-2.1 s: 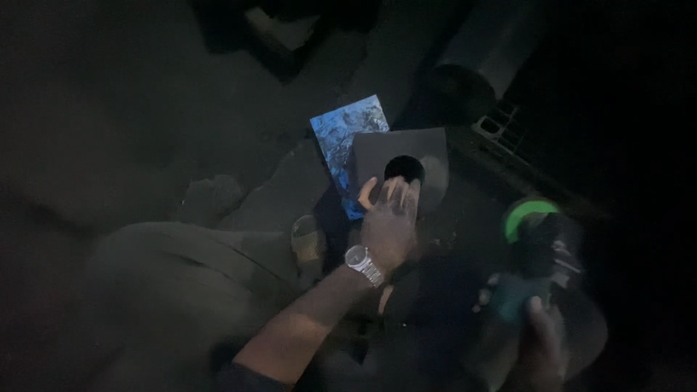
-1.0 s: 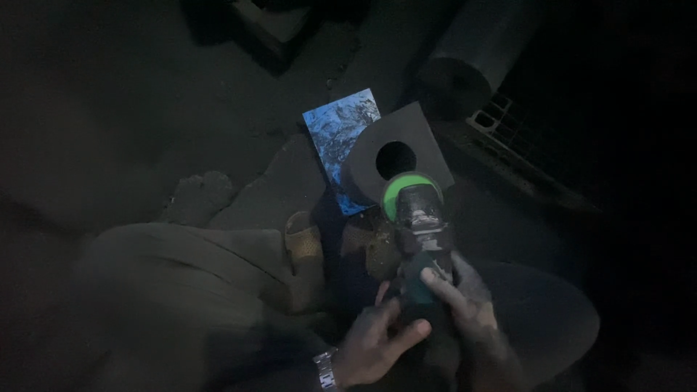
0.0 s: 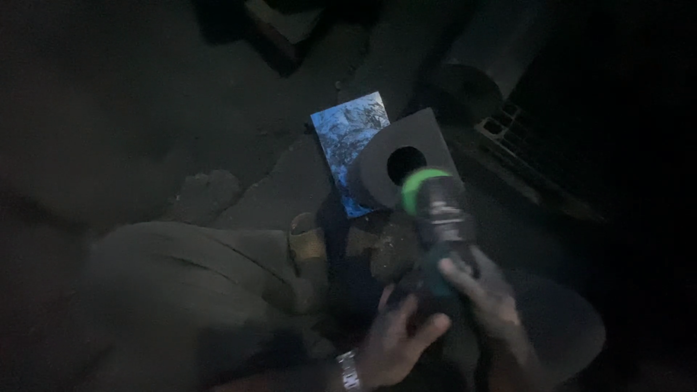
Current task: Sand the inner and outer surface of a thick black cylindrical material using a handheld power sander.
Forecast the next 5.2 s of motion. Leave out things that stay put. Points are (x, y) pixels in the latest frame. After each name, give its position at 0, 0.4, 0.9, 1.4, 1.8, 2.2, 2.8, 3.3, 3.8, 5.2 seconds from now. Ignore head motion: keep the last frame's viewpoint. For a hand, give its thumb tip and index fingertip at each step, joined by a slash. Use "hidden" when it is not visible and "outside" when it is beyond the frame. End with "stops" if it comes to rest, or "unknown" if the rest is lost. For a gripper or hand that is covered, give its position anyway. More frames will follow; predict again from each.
handheld power sander with green disc: (446, 261) (462, 258) (447, 257) (449, 253) (457, 262) (452, 241) (450, 229) (452, 243) (408, 235) (442, 233)
left hand: (430, 315)/(439, 299) (448, 305)/(444, 319) (432, 303)/(443, 316) (446, 301)/(436, 316) (449, 308)/(449, 313) (444, 289)/(437, 303) (434, 275)/(437, 282) (440, 292)/(430, 308) (404, 286)/(401, 300) (426, 275)/(433, 279)
right hand: (450, 262)/(462, 231) (476, 265)/(464, 249) (448, 292)/(454, 255) (457, 283)/(459, 250) (456, 297)/(470, 260) (455, 269)/(461, 233) (447, 261)/(456, 230) (465, 252)/(462, 231) (415, 252)/(420, 229) (429, 271)/(454, 228)

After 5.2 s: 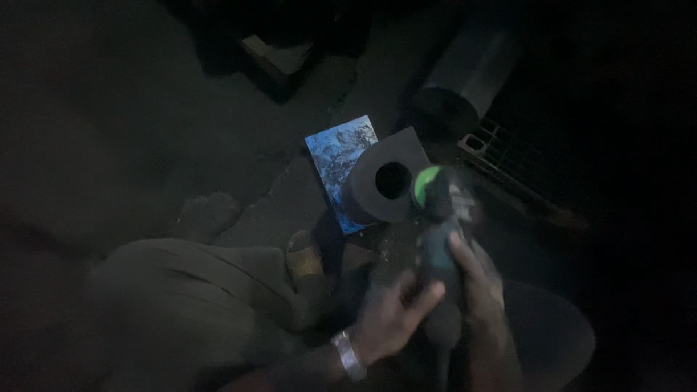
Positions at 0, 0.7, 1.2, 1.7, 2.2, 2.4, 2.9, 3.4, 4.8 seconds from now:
handheld power sander with green disc: (443, 245) (531, 300) (528, 304) (520, 291) (496, 280) (447, 272) (339, 225) (306, 218) (324, 214)
thick black hollow block with one rounded side: (390, 179) (402, 187) (391, 189) (358, 157) (379, 187) (387, 200) stops
left hand: (428, 285)/(436, 290) (443, 256)/(428, 205) (425, 255)/(431, 229) (374, 176)/(346, 146) (335, 175)/(323, 176) (346, 188)/(336, 192) (315, 242)/(322, 239) (300, 234)/(305, 240) (322, 229)/(316, 233)
right hand: (432, 283)/(454, 241) (542, 302)/(516, 293) (552, 309)/(521, 288) (536, 292)/(503, 276) (502, 288)/(484, 271) (454, 272)/(434, 261) (338, 212)/(337, 214) (298, 205)/(300, 206) (320, 199)/(318, 206)

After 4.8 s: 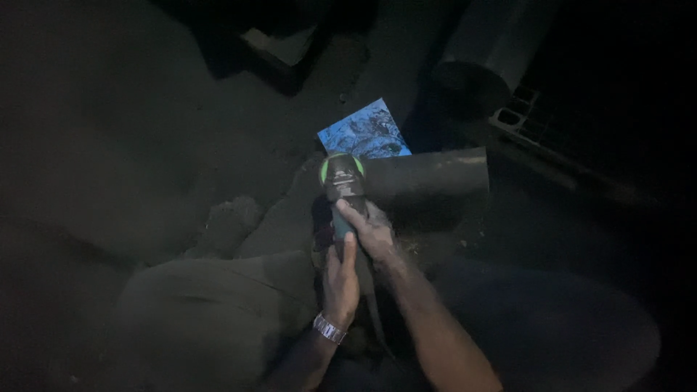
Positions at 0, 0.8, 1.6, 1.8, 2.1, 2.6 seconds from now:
handheld power sander with green disc: (347, 218) (362, 216) (419, 201) (429, 202) (456, 203) (467, 206)
left hand: (346, 234)/(342, 237) (366, 234)/(359, 238) (420, 224)/(414, 237) (435, 232)/(419, 229) (458, 228)/(449, 235) (461, 231)/(435, 232)
right hand: (341, 203)/(341, 210) (356, 203)/(361, 208) (421, 189)/(420, 193) (440, 190)/(430, 195) (461, 196)/(450, 201) (478, 198)/(466, 203)

